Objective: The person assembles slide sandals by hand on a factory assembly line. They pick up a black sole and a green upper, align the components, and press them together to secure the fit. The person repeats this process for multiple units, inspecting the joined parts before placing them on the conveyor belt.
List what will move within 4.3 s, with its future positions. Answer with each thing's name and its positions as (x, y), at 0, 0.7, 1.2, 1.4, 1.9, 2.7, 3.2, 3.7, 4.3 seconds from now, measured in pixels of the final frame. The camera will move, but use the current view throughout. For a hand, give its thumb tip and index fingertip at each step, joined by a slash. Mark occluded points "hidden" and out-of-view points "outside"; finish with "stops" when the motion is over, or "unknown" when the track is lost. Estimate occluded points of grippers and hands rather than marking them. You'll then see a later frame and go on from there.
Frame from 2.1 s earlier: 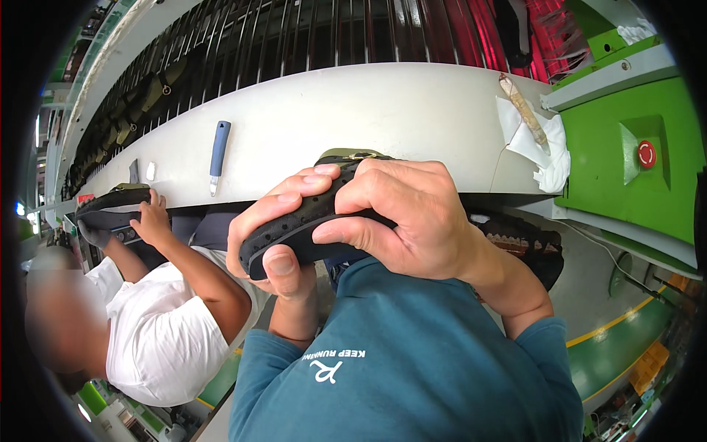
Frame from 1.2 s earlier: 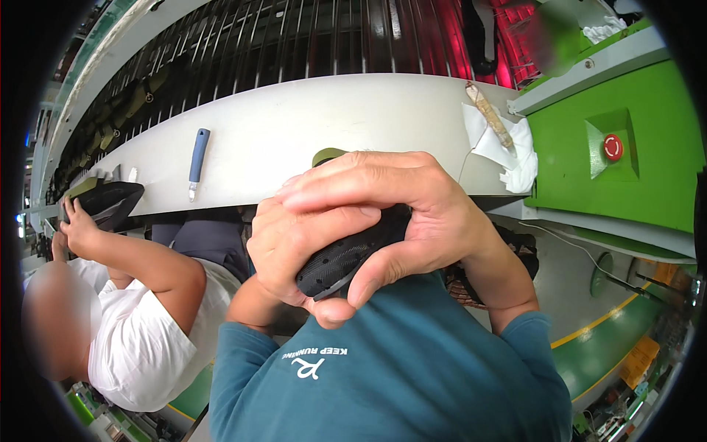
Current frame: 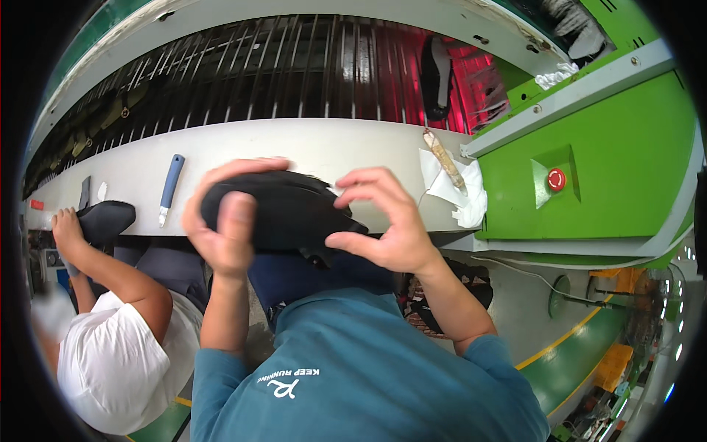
black dotted shoe with sole on green last: (276, 212) (307, 207) (286, 175) (285, 173) (271, 165) (267, 177) (312, 253) (319, 254) (316, 264)
left hand: (246, 195)/(258, 162) (279, 152)/(248, 127) (313, 162)/(250, 102) (308, 159)/(250, 97) (179, 144)/(226, 90) (194, 130)/(231, 103) (272, 178)/(307, 177) (291, 182)/(323, 184) (284, 206)/(324, 197)
right hand: (332, 244)/(343, 200) (295, 196)/(313, 153) (312, 196)/(333, 182) (310, 182)/(327, 185) (258, 189)/(290, 129) (241, 179)/(271, 130) (313, 217)/(321, 199) (322, 223)/(332, 204) (323, 248)/(338, 228)

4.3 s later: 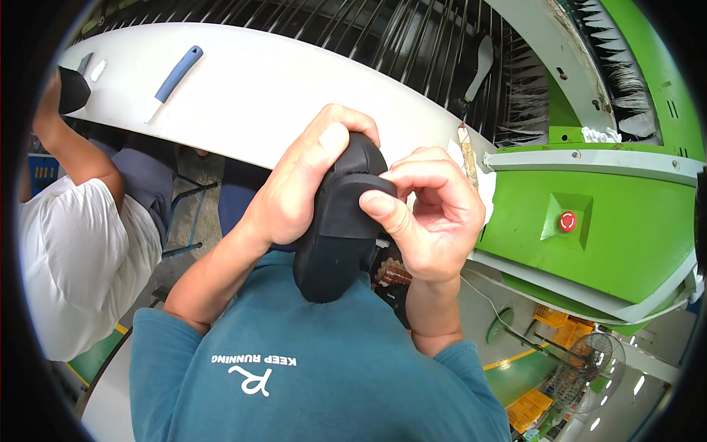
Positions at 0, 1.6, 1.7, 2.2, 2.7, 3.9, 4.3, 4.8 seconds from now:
black dotted shoe with sole on green last: (340, 215) (314, 198) (315, 190) (305, 131) (295, 163) (309, 149) (309, 151) (318, 153)
left hand: (331, 133)/(370, 143) (303, 205)/(309, 110) (304, 194)/(310, 99) (253, 138)/(250, 93) (250, 191)/(238, 141) (277, 145)/(244, 110) (294, 160)/(241, 120) (292, 160)/(242, 123)
right hand: (358, 199)/(385, 183) (332, 199)/(363, 200) (335, 185)/(363, 186) (303, 140)/(318, 116) (282, 187)/(292, 178) (330, 167)/(346, 153) (331, 159)/(346, 147) (359, 154)/(361, 121)

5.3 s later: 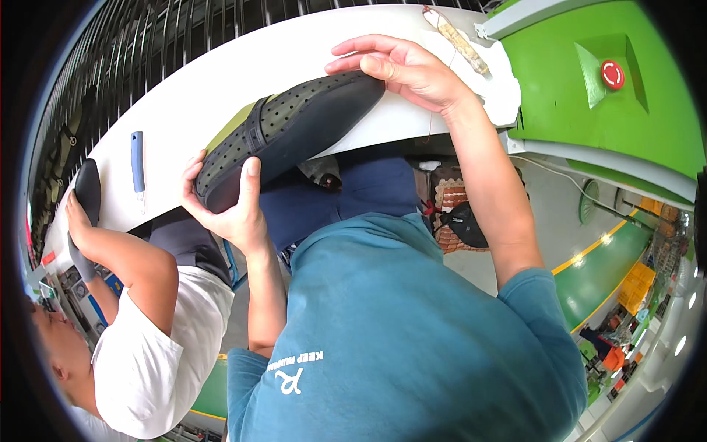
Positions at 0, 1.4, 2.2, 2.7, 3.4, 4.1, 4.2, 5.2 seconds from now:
black dotted shoe with sole on green last: (287, 133) (298, 75) (266, 132) (259, 139) (264, 131) (277, 111) (279, 106) (276, 85)
left hand: (250, 158)/(202, 161) (234, 152)/(184, 134) (235, 174)/(217, 145) (236, 180)/(218, 163) (245, 164)/(228, 151) (241, 146)/(226, 140) (238, 143)/(224, 135) (249, 106)/(234, 81)
right hand: (356, 71)/(332, 53) (158, 177)/(107, 166) (269, 155)/(286, 125) (255, 166)/(271, 154) (288, 140)/(303, 123) (273, 139)/(310, 115) (271, 137)/(308, 114) (304, 74)/(318, 30)

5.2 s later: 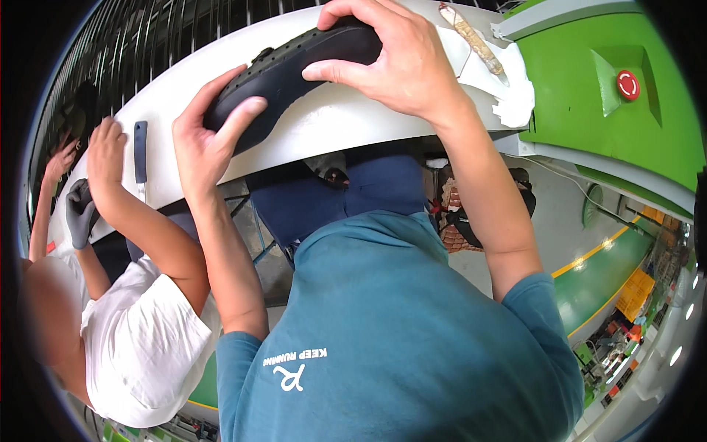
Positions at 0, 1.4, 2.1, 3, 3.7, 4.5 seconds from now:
black dotted shoe with sole on green last: (289, 77) (291, 84) outside (175, 69) (195, 92) (201, 89)
left hand: (261, 98)/(245, 71) (249, 75)/(243, 69) (299, 96)/(215, 3) (264, 112)/outside (136, 92)/(109, 64) (127, 164)/(137, 129)
right hand: (319, 67)/(336, 23) (285, 32)/(289, 15) outside unknown

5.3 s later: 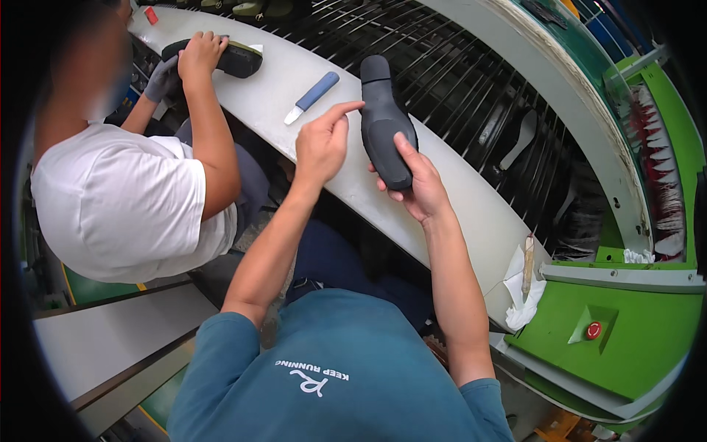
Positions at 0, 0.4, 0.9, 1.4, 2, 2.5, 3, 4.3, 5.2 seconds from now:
black dotted shoe with sole on green last: (387, 124) (381, 129) (402, 141) (415, 151) (406, 148) (361, 169) (375, 147) outside hidden
loose black sole: hidden hidden hidden hidden hidden hidden hidden (526, 10) (477, 212)
left hand: (342, 120)/(355, 110) (357, 161)/(359, 155) (356, 159)/(360, 152) (410, 174)/(433, 125) (410, 189)/(380, 113) (397, 213)/(382, 137) (408, 177)/(352, 91) outside (482, 135)/(510, 177)
right hand: (404, 133)/(377, 151) (405, 150)/(381, 159) (444, 159)/(442, 160) (421, 191)/(423, 143) (439, 140)/(431, 123) (351, 175)/(337, 146) (476, 167)/(464, 152) (459, 195)/(459, 185) (503, 214)/(453, 226)

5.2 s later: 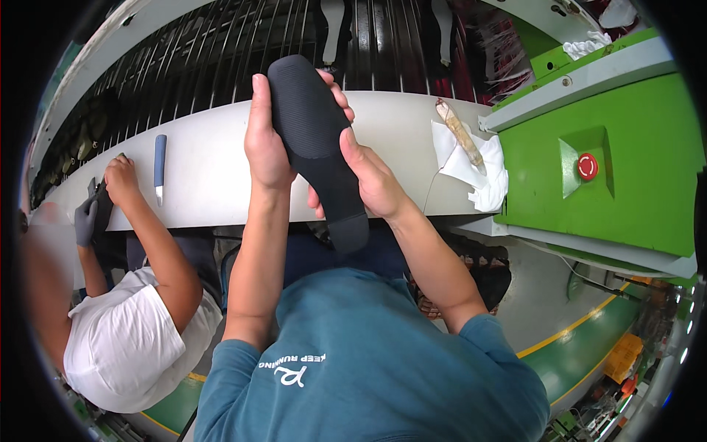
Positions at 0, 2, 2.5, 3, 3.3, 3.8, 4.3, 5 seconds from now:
loose black sole: (318, 149) (378, 178) (372, 135) (378, 137) (389, 136) (387, 153) (359, 141) (396, 151)
black shoe upper with grey underside on last: hidden (280, 188) (239, 203) (268, 204) (294, 208) (278, 191) (278, 212) (281, 198)
left hand: (254, 80)/(327, 81) (358, 192)/(299, 143) (251, 188)/(238, 159) (255, 164)/(249, 133) (289, 156)/(282, 122) (274, 133)/(253, 101) (292, 182)/(271, 128) (262, 173)/(272, 122)
right hand: (351, 125)/(313, 180) (373, 123)/(366, 107) (368, 107)/(364, 109) (373, 105)/(366, 106) (383, 103)/(375, 94) (387, 122)/(380, 114) (364, 133)/(356, 130) (420, 155)/(412, 149)

